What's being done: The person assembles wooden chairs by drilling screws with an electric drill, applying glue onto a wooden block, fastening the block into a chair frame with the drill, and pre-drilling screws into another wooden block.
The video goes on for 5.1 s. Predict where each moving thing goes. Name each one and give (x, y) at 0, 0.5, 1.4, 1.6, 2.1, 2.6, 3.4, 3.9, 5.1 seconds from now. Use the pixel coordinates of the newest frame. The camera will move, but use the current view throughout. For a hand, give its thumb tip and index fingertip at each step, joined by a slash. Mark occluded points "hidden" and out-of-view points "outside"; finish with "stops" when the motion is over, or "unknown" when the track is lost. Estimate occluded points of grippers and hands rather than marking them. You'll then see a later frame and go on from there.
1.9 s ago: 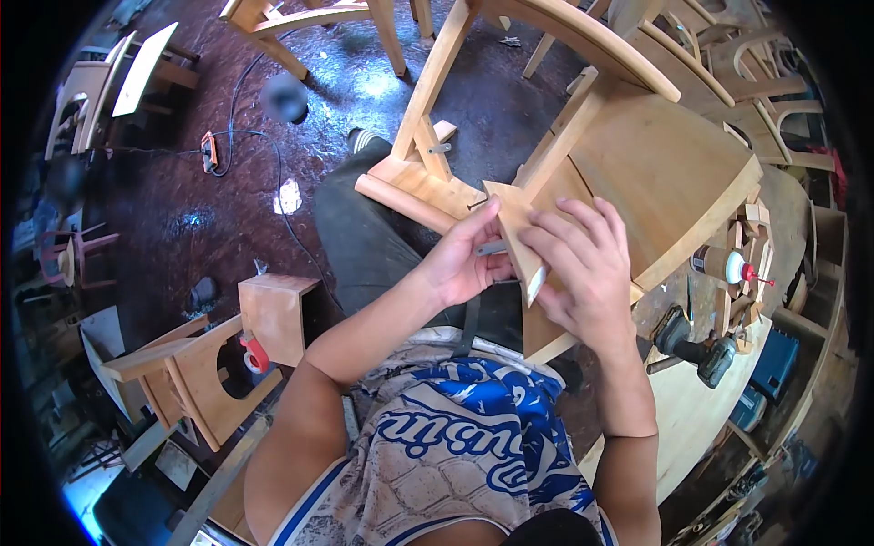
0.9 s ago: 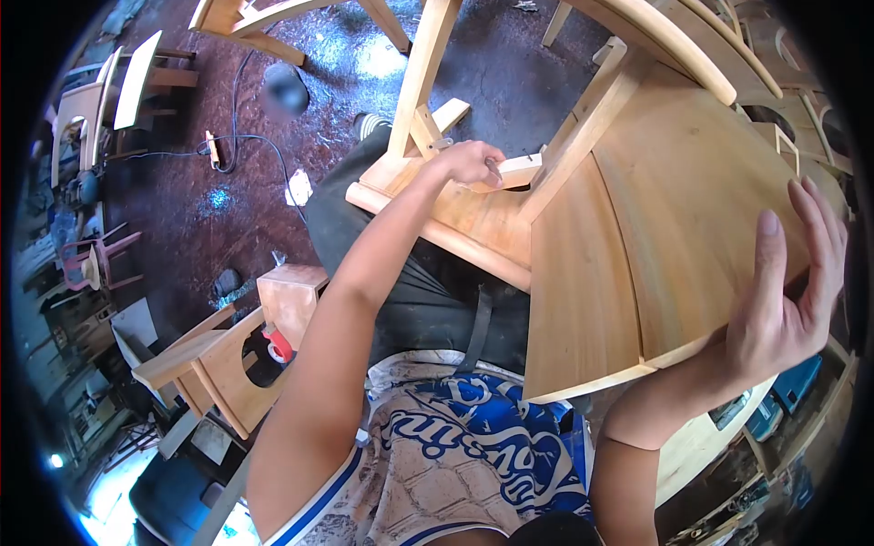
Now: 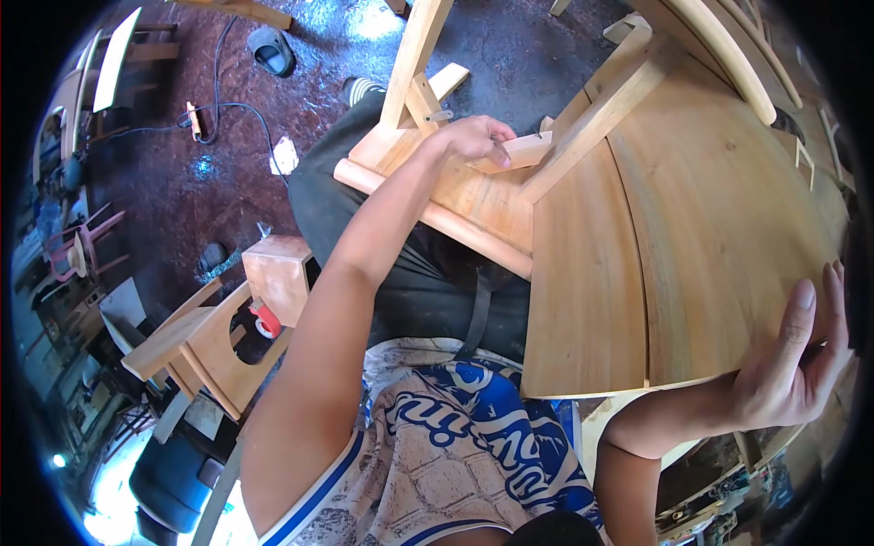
wooden corner block with metal tab: (519, 153) (521, 160) (522, 161) (523, 161) (523, 161) (524, 162) (523, 161) (533, 165) (510, 160)
wooden armchair frame: (598, 141) (593, 140) (574, 135) (574, 135) (576, 135) (572, 137) (664, 212) (597, 140) (599, 135)
left hand: (506, 167)/(517, 149) (505, 171)/(515, 154) (505, 169)/(515, 152) (504, 171)/(515, 153) (504, 171)/(514, 150) (505, 173)/(513, 150) (511, 172)/(515, 133) (522, 185)/(518, 151) (532, 201)/(520, 150)

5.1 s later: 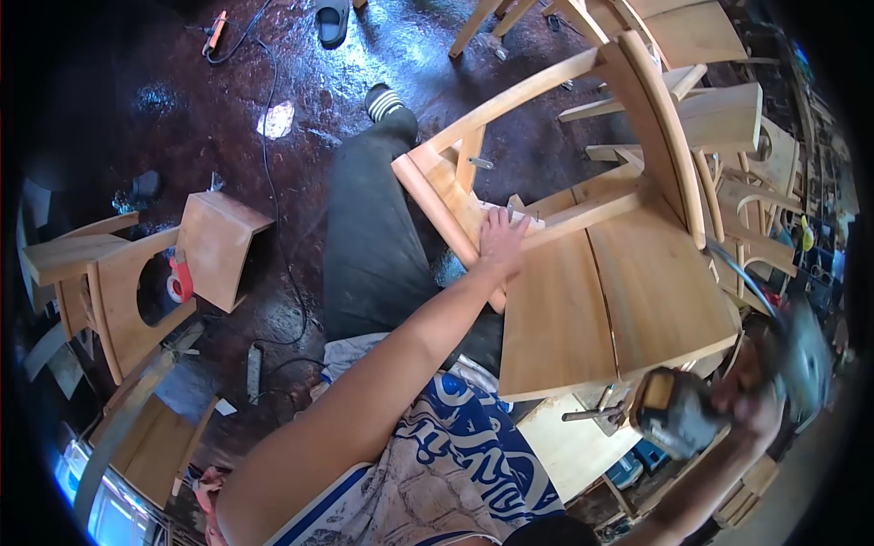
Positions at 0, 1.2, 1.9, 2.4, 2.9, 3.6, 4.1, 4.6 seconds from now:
cordless electric drill: (744, 389) (567, 183) (563, 175) (563, 171) (559, 169) stops
right hand: (737, 388)/(747, 343) (552, 174)/(553, 175) (548, 167)/(546, 169) (545, 165)/(543, 167) stops

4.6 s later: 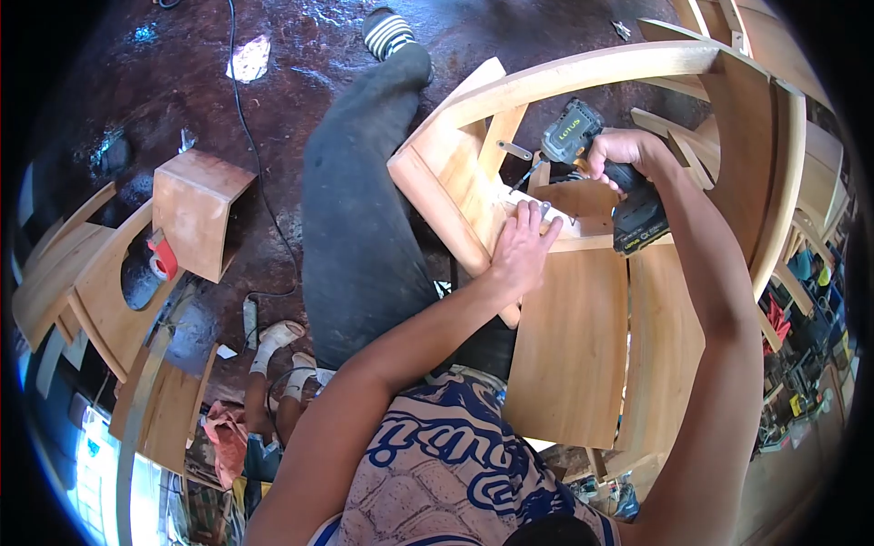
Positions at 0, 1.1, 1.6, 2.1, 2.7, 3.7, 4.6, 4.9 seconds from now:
wooden corner block with metal tab: (548, 214) (546, 215) (546, 216) (547, 214) (564, 227) (554, 222) stops
cordless electric drill: (605, 168) (602, 173) (601, 176) (599, 170) (650, 177) (656, 180) (654, 179) (645, 174)
left hand: (536, 264)/(555, 218) (535, 260)/(554, 215) (534, 262)/(554, 217) (535, 261)/(555, 217) (557, 187)/(558, 168) (629, 157)/(627, 140) (564, 240)/(561, 221) (561, 240)/(559, 219)
right hand: (595, 178)/(593, 176) (591, 181)/(588, 179) (589, 183)/(585, 181) (587, 179)/(582, 178) (649, 191)/(649, 191) (648, 195)/(652, 193) (649, 195)/(654, 191) (642, 192)/(647, 188)

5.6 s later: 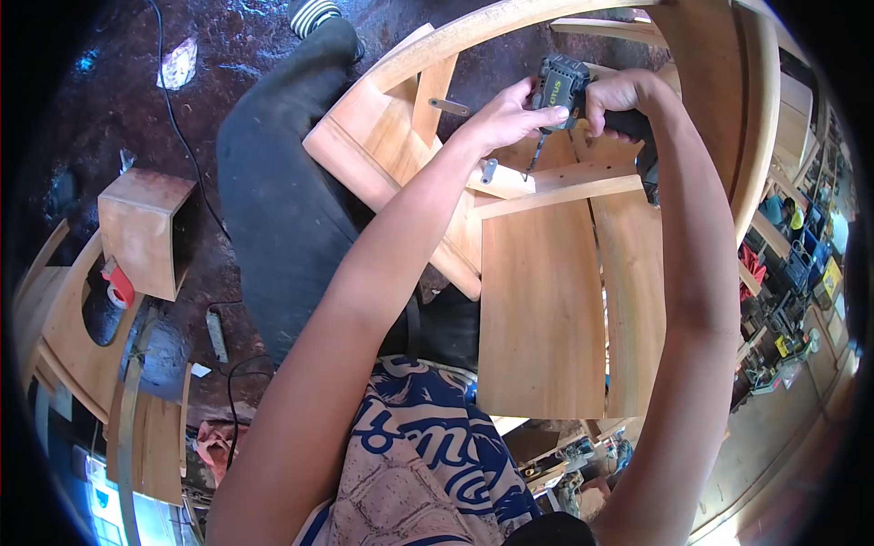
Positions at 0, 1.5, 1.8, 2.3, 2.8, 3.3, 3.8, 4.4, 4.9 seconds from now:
cordless electric drill: (595, 115) (576, 102) (573, 99) (572, 99) (572, 100) (572, 99) (571, 102) (572, 107) (565, 111)
left hand: (569, 114)/(553, 87) (562, 53)/(547, 45) (566, 53)/(552, 56) (564, 50)/(553, 56) (564, 51)/(552, 54) (568, 52)/(552, 54) (566, 54)/(552, 55) (564, 61)/(551, 65) (560, 68)/(546, 72)
right hand: (594, 134)/(598, 131) (583, 124)/(589, 119) (584, 122)/(589, 119) (586, 125)/(589, 119) (589, 121)/(586, 120) (586, 122)/(585, 121) (581, 126)/(578, 119) (581, 129)/(578, 122) (578, 133)/(580, 128)

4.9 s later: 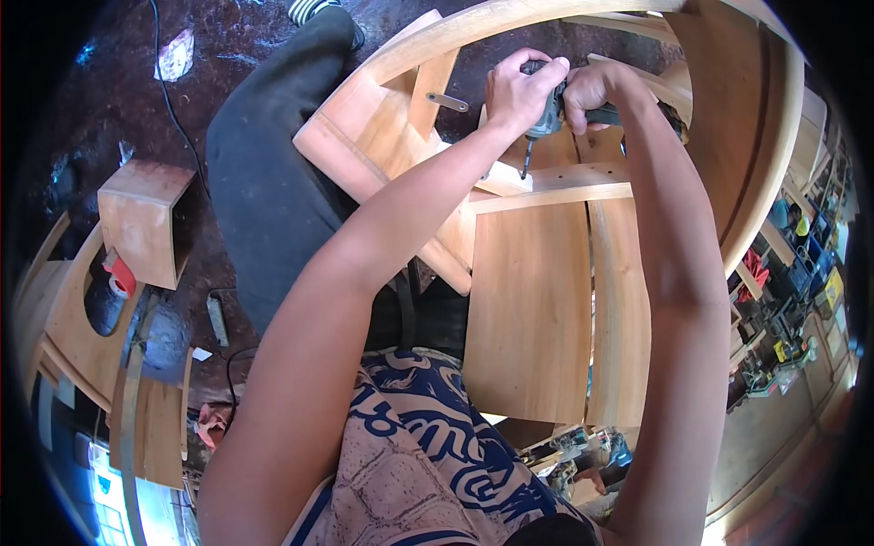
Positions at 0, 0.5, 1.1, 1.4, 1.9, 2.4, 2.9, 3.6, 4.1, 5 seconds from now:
wooden corner block with metal tab: (501, 179) (501, 179) (501, 179) (501, 179) (501, 179) (501, 179) (513, 203) (548, 218) (555, 238) (574, 387)
cordless electric drill: (567, 109) (566, 110) (565, 110) (565, 108) (567, 111) (635, 164) (788, 456) (809, 405) (793, 445) (753, 532)
wooden armchair frame: (574, 195) (574, 195) (574, 195) (574, 195) (574, 195) (574, 195) (590, 206) (604, 221) (611, 247) (651, 517)
left hand: (563, 65)/(549, 68) (565, 66)/(550, 67) (565, 69)/(552, 71) (566, 68)/(551, 70) (573, 70)/(555, 69) (527, 108)/(534, 102) (520, 198)/(521, 186) (535, 203)/(543, 182) (538, 211)/(540, 189) (383, 384)/(383, 367)
right hand: (580, 132)/(582, 128) (586, 131)/(586, 129) (584, 134)/(583, 131) (582, 133)/(583, 130) (584, 143)/(585, 136) (643, 202)/(649, 191) (768, 467)/(788, 471) (811, 390)/(817, 385) (804, 404)/(822, 411) unknown

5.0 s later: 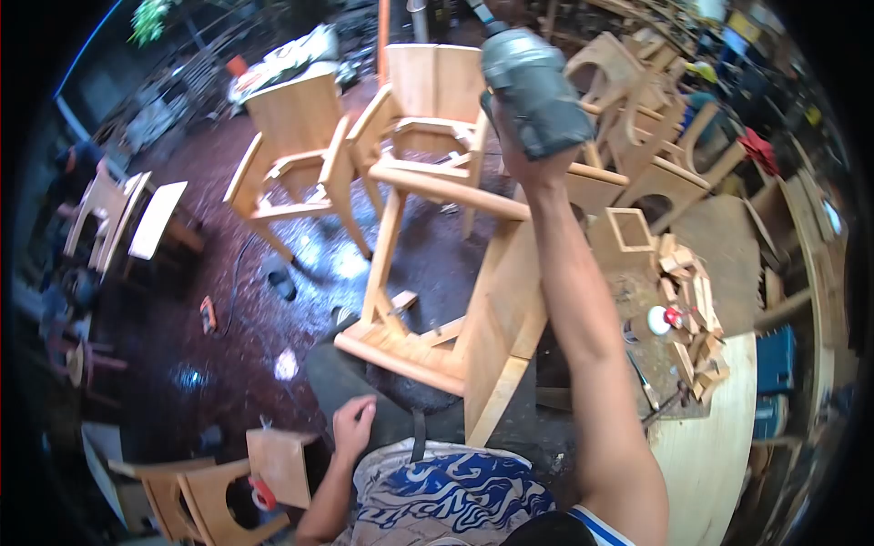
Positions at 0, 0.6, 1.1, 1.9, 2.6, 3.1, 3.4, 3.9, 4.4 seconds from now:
cordless electric drill: (533, 98) (663, 386) (645, 397) (627, 407) stops
wooden armchair frame: (481, 300) (479, 311) (468, 307) (457, 306) (464, 287) (463, 289) (460, 299) (458, 288) (438, 269)
left hand: (372, 408)/(372, 400) (396, 375)/(387, 354) (403, 379)/(395, 354) (351, 329)/(345, 332) (380, 368)/(375, 367) (388, 378)/(380, 379) (396, 392)/(381, 391) (394, 402)/(384, 390) (420, 404)/(408, 395)
right hand: (493, 102)/(520, 63) (661, 374)/(672, 374) (646, 384)/(648, 389) (490, 385)/(528, 341) (560, 350)/(572, 299) (560, 359)/(575, 307) (558, 355)/(566, 300) (559, 347)/(568, 292) (550, 250)/(530, 204)

